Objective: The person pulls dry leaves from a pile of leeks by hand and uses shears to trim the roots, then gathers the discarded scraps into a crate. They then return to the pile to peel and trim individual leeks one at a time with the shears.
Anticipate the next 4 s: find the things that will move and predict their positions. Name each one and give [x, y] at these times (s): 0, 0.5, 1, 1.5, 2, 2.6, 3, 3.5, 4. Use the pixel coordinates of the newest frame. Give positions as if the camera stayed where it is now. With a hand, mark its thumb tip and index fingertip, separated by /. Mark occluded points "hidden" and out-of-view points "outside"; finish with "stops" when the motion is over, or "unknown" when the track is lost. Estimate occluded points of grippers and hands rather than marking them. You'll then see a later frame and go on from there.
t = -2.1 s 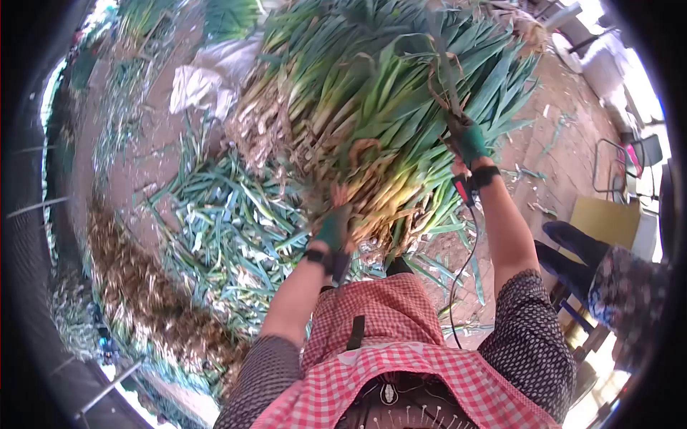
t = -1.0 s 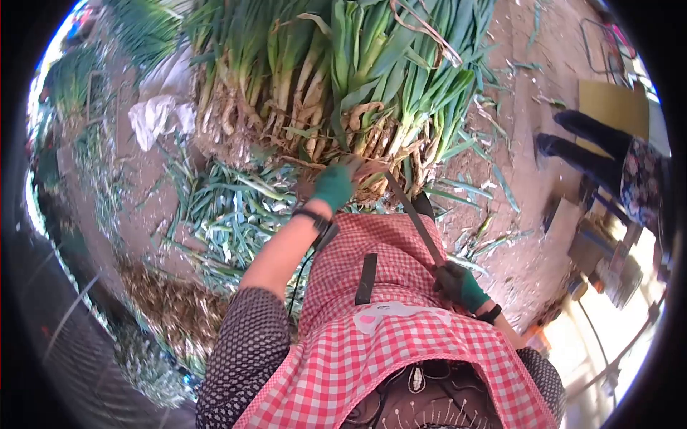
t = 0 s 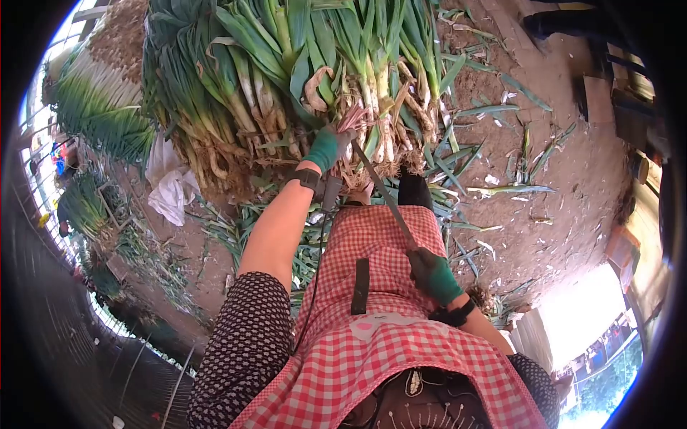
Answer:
long serrated knife with orange handle: [389, 202] [439, 173] [440, 90] [392, 36] [354, 13] [345, 188] [339, 182] [303, 176] [337, 184]
bunch of pinkish-brown tie strips: [348, 122] [308, 152] [237, 344] outside outside [131, 183] [231, 166] [223, 170] [234, 169]
left hand: [352, 130]/[348, 133] [314, 160]/[308, 154] [205, 294]/[194, 275] outside outside [112, 201]/[106, 196] [269, 148]/[268, 134] [272, 151]/[269, 150] [267, 160]/[264, 144]
right hand: [411, 255]/[410, 262] [446, 248]/[439, 246] [465, 164]/[455, 168] [408, 86]/[403, 95] [357, 52]/[358, 54] [384, 243]/[383, 246] [371, 233]/[372, 236] [316, 200]/[318, 205] [363, 240]/[364, 245]

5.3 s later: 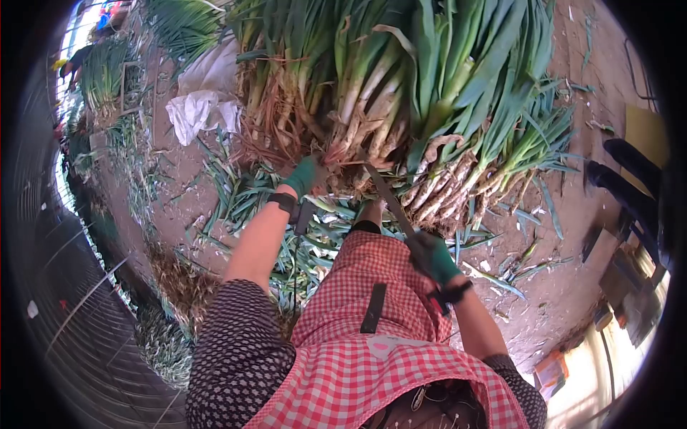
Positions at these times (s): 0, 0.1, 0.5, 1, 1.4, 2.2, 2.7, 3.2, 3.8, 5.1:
long serrated knife with orange handle: [394, 206] [395, 219] [394, 230] [338, 119] [418, 226] [346, 225] [318, 177] [303, 168] [323, 182] [362, 58]
bunch of pinkish-brown tie strips: [292, 159] [292, 161] [300, 151] [301, 151] [265, 196] [234, 345] [301, 120] [300, 108] [249, 131] outside
left hand: [330, 159]/[338, 152] [330, 167]/[329, 158] [331, 156]/[327, 153] [337, 160]/[337, 150] [261, 211]/[260, 200] [224, 310]/[225, 296] [288, 111]/[293, 106] [294, 115]/[289, 109] [248, 117]/[259, 114] outside
right hand: [411, 240]/[406, 241] [422, 265]/[415, 263] [421, 284]/[419, 285] [353, 163]/[353, 165] [434, 287]/[432, 285] [369, 282]/[370, 284] [321, 226]/[322, 228] [303, 206]/[306, 209] [337, 229]/[336, 228] [343, 107]/[341, 109]

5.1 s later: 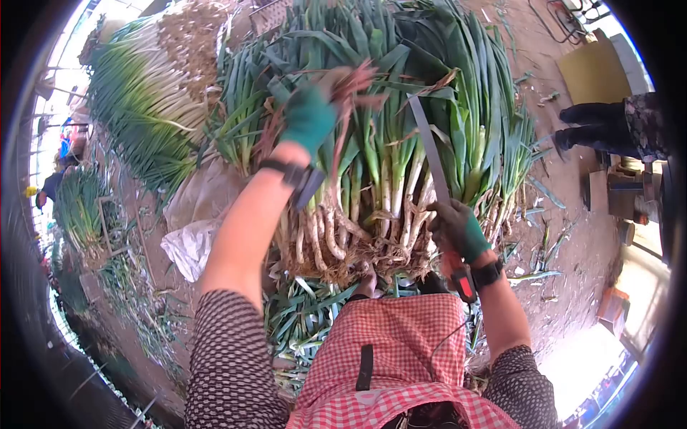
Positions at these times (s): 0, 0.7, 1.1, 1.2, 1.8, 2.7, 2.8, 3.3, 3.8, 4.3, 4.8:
long serrated knife with orange handle: [434, 161] [433, 138] [442, 146] [442, 134] [420, 179] [385, 148] [362, 130] [343, 96] [340, 115] [379, 192] [427, 234]
bunch of pinkish-brown tie strips: [335, 86] [321, 112] [321, 108] [320, 107] [317, 103] [263, 82] [293, 74] [307, 89] [315, 80] [237, 123] [180, 116]
left hand: [344, 100]/[345, 78] [398, 83]/[395, 77] [410, 78]/[407, 74] [409, 80]/[409, 78] [346, 96]/[352, 96] [264, 69]/[267, 56] [290, 73]/[292, 61] [314, 93]/[305, 88] [319, 87]/[316, 81] [214, 101]/[217, 103] [165, 55]/[164, 45]
right hand: [436, 209]/[430, 211] [432, 164]/[423, 172] [447, 180]/[436, 183] [438, 153]/[431, 154] [442, 239]/[436, 243] [415, 214]/[408, 217] [390, 186]/[384, 192] [344, 117]/[340, 125] [340, 124]/[336, 127] [408, 224]/[406, 225] [458, 286]/[455, 292]

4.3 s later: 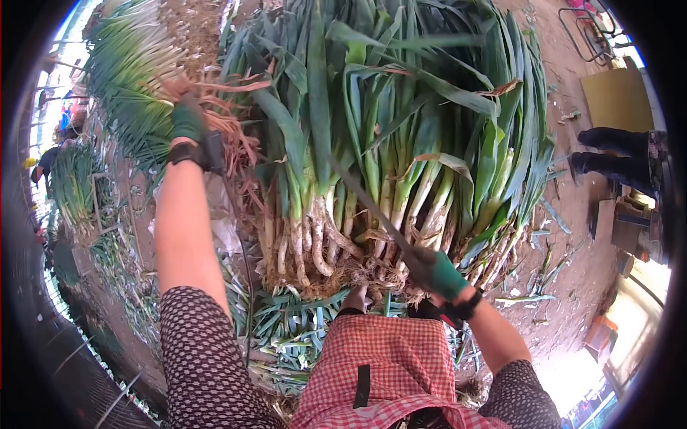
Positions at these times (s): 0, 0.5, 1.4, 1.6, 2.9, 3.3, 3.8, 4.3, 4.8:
long serrated knife with orange handle: [377, 213] [427, 267] [442, 288] [439, 285] [488, 362] [530, 348] [575, 286] [521, 208] [513, 204]
bunch of pinkish-brown tie strips: [220, 113] [127, 119] [324, 100] [334, 79] hidden [470, 350] [566, 286] [513, 248] [511, 242]
small bunch of leeks: hidden hidden hidden hidden [530, 185] [530, 185] [530, 185] [530, 185] [505, 213]
left hand: [194, 87]/[199, 88] [110, 44]/[115, 30] [398, 69]/[391, 51] [390, 53]/[382, 47] unknown
right hand: [407, 257]/[404, 255] [452, 330]/[448, 334] [462, 343]/[460, 347] [460, 344]/[458, 347] [483, 395]/[477, 392] [509, 383]/[522, 363] [574, 318]/[580, 299] [545, 204]/[543, 209] [497, 234]/[504, 239]

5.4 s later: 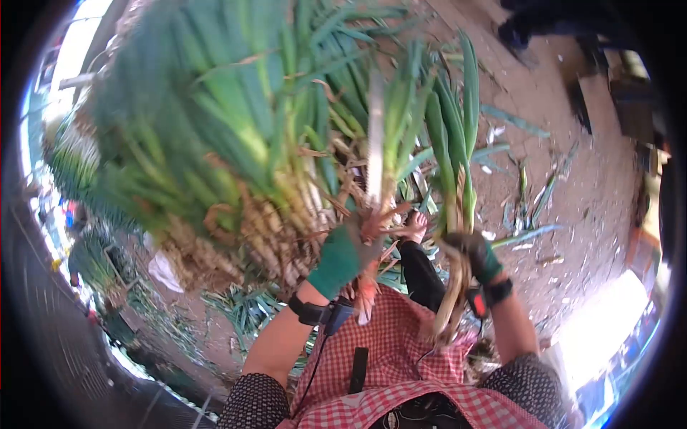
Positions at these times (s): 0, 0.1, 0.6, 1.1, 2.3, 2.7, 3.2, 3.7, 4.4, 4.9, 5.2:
long serrated knife with orange handle: [375, 156] [383, 160] [123, 172] [112, 291] outside hidden hidden outside outside [131, 3] [131, 3]
bunch of pinkish-brown tie strips: [370, 225] [373, 265] [87, 390] [131, 425] hidden hidden hidden outside outside outside outside
small bunch of leeks: [457, 188] [439, 199] [180, 147] [175, 149] [175, 149] [175, 149] hidden hidden hidden hidden hidden
left hand: [380, 235]/[371, 216] [380, 277]/[369, 251] [91, 400]/[79, 376] [106, 415]/[103, 401] unknown
right hand: [451, 247]/[444, 241] [440, 291]/[423, 281] [125, 417]/[126, 392] [315, 414]/[327, 395] unknown

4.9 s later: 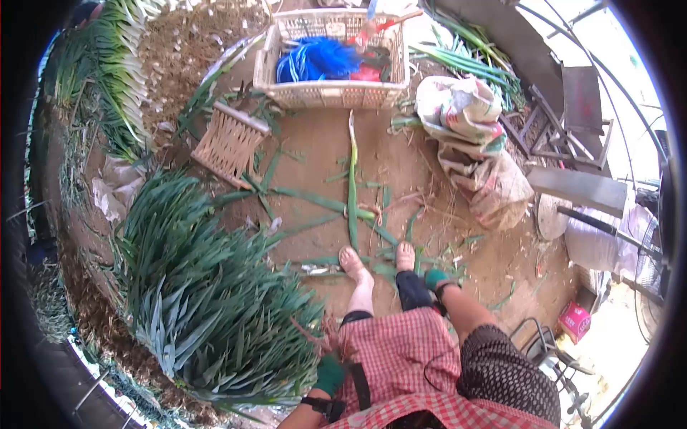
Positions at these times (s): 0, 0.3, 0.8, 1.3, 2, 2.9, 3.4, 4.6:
bunch of pinkish-brown tie strips: [325, 339] [338, 331] [338, 324] [326, 313] [339, 327] hidden hidden hidden
knotted pinkish-brown tie strip: [386, 206] [386, 206] [386, 206] [386, 206] [367, 230] hidden hidden hidden
left hand: [353, 355]/[345, 348] [366, 346]/[357, 340] [368, 336]/[356, 331] [348, 333]/[342, 334] [353, 331]/[356, 328] outside unknown
right hand: [420, 276]/[422, 275] [443, 261]/[446, 260] [434, 258]/[438, 256] [415, 203]/[415, 195] [396, 262]/[391, 261] unknown

